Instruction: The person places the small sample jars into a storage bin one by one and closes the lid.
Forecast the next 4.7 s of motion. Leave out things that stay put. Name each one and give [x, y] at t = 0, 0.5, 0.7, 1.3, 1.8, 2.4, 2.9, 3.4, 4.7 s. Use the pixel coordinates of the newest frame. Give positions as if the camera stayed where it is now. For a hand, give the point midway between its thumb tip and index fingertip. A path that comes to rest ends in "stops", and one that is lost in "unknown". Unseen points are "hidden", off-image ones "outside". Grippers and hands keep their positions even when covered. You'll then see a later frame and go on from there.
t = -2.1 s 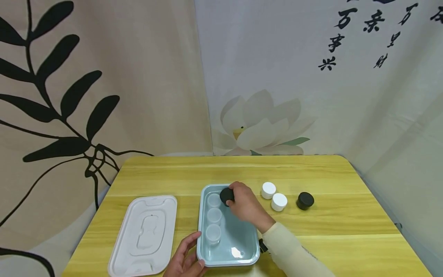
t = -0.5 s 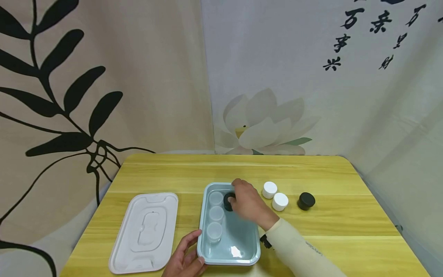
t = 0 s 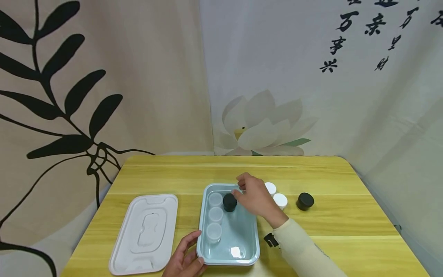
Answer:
small black jar: [305, 202] [305, 202] [305, 202] [305, 202] [305, 202] [305, 201] [306, 201] [300, 187] [247, 192]
right hand: [231, 185] [261, 176] [274, 175] [300, 183] [304, 188] [300, 197] [301, 197] [295, 183] [243, 190]

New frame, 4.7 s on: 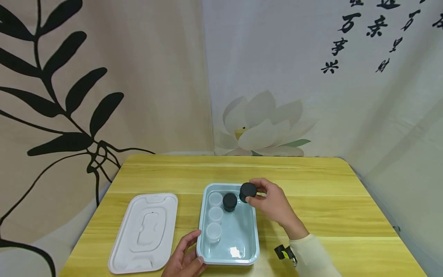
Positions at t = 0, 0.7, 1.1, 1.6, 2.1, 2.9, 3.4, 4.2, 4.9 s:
small black jar: [248, 192] [235, 206] [231, 211] [231, 213] stops
right hand: [243, 190] [230, 205] [227, 210] [227, 211] [227, 213] [228, 215] [235, 199] [277, 191] [276, 201]

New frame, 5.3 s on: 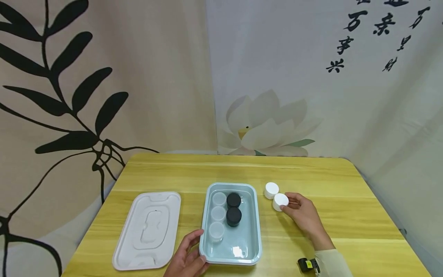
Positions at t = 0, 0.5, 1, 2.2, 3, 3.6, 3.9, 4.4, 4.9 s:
small white jar: [280, 202] [286, 198] [277, 192] [238, 217] [231, 228] [232, 231] stops
right hand: [278, 200] [283, 196] [274, 190] [235, 216] [228, 229] [229, 232] [231, 232] [232, 235] [230, 231]

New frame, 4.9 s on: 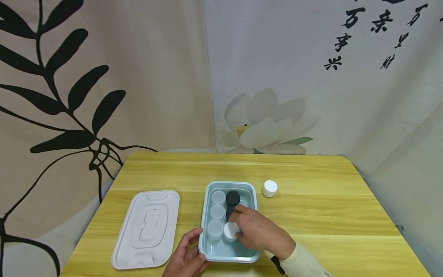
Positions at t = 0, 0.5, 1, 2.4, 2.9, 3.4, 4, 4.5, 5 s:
small white jar: [269, 189] [269, 189] hidden [270, 189] [270, 189] [270, 187] [267, 183] [257, 191] [245, 210]
right hand: [229, 229] [231, 215] [249, 185] [268, 187] [267, 187] [267, 184] [265, 180] [253, 189] [242, 208]

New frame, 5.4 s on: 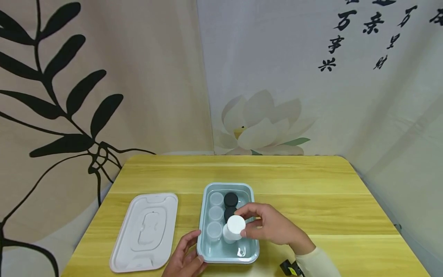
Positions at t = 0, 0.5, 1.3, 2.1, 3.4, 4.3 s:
small white jar: [236, 227] [233, 240] [232, 246] [231, 248] [232, 249] [235, 247]
left hand: [200, 242] [200, 242] [200, 241] [201, 242] [198, 240] [145, 239]
right hand: [233, 225] [230, 239] [227, 246] [229, 246] [223, 236] [173, 246]

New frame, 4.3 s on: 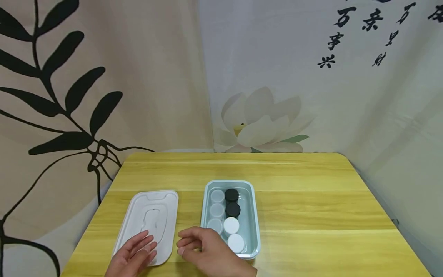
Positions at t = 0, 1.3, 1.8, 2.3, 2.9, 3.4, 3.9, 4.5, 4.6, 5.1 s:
white plastic bin lid: [148, 227] [148, 227] [146, 229] [141, 225] [167, 204] [203, 202] [223, 189] [230, 170] [228, 172] [228, 187]
left hand: [146, 237] [105, 257] [108, 258] [100, 255] [130, 222] [167, 218] [191, 207] [190, 181] [187, 179] [190, 186]
right hand: [175, 242] [169, 247] [163, 247] [156, 246] [187, 220] [227, 190] [248, 170] [259, 168] [259, 172] [258, 195]

